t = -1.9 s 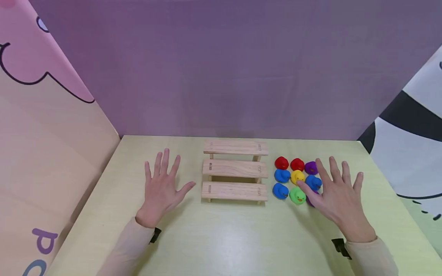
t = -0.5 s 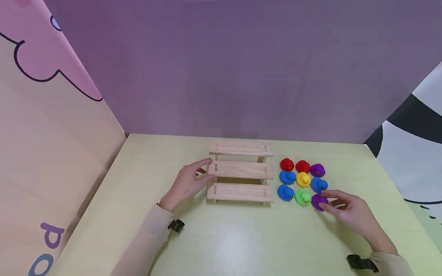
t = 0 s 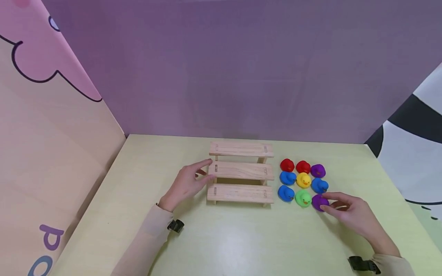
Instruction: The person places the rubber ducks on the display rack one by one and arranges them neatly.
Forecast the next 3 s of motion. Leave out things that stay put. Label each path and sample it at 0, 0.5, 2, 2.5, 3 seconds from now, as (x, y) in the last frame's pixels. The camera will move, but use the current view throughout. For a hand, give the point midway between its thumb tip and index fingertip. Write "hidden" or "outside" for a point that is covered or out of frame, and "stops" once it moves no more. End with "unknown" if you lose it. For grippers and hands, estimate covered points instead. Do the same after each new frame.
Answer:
purple rubber duck: (319, 202) (320, 202) (313, 188) (302, 179) (292, 174)
right hand: (325, 199) (325, 201) (321, 186) (312, 177) (301, 173)

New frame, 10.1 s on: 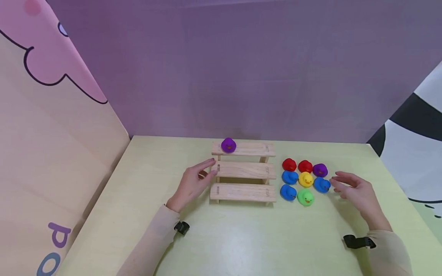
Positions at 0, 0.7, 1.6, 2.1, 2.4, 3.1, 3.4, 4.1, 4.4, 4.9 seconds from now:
blue rubber duck: (322, 185) (320, 185) (320, 185) (321, 186) (321, 186) (324, 182) (325, 180) (315, 169) (309, 165) (299, 158)
right hand: (336, 175) (329, 181) (327, 182) (328, 181) (328, 182) (331, 178) (333, 175) (324, 164) (319, 160) (311, 154)

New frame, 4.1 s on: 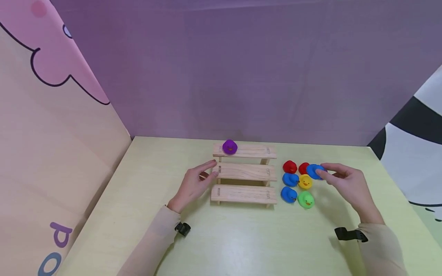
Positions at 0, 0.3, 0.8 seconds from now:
blue rubber duck: (316, 172) (309, 167) (300, 160)
right hand: (324, 167) (319, 162) (311, 156)

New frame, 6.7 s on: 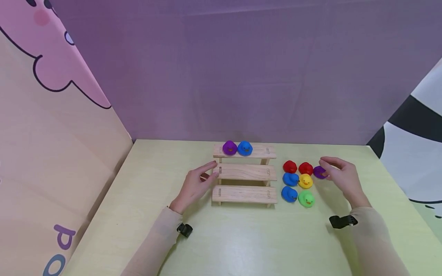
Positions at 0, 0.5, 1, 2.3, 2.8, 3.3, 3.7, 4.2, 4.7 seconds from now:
purple rubber duck: (320, 172) (320, 172) (320, 172) (321, 168) (317, 162) (311, 159) (304, 156) (296, 154) (288, 150)
right hand: (325, 159) (328, 164) (327, 165) (328, 163) (325, 158) (319, 154) (313, 152) (305, 150) (297, 146)

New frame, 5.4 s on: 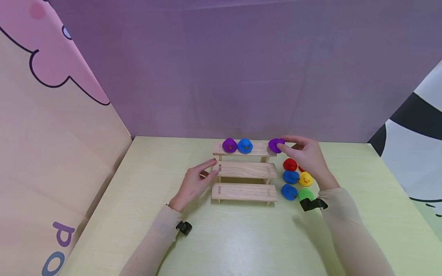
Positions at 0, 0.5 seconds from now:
purple rubber duck: (276, 146) (267, 146)
right hand: (286, 142) (277, 142)

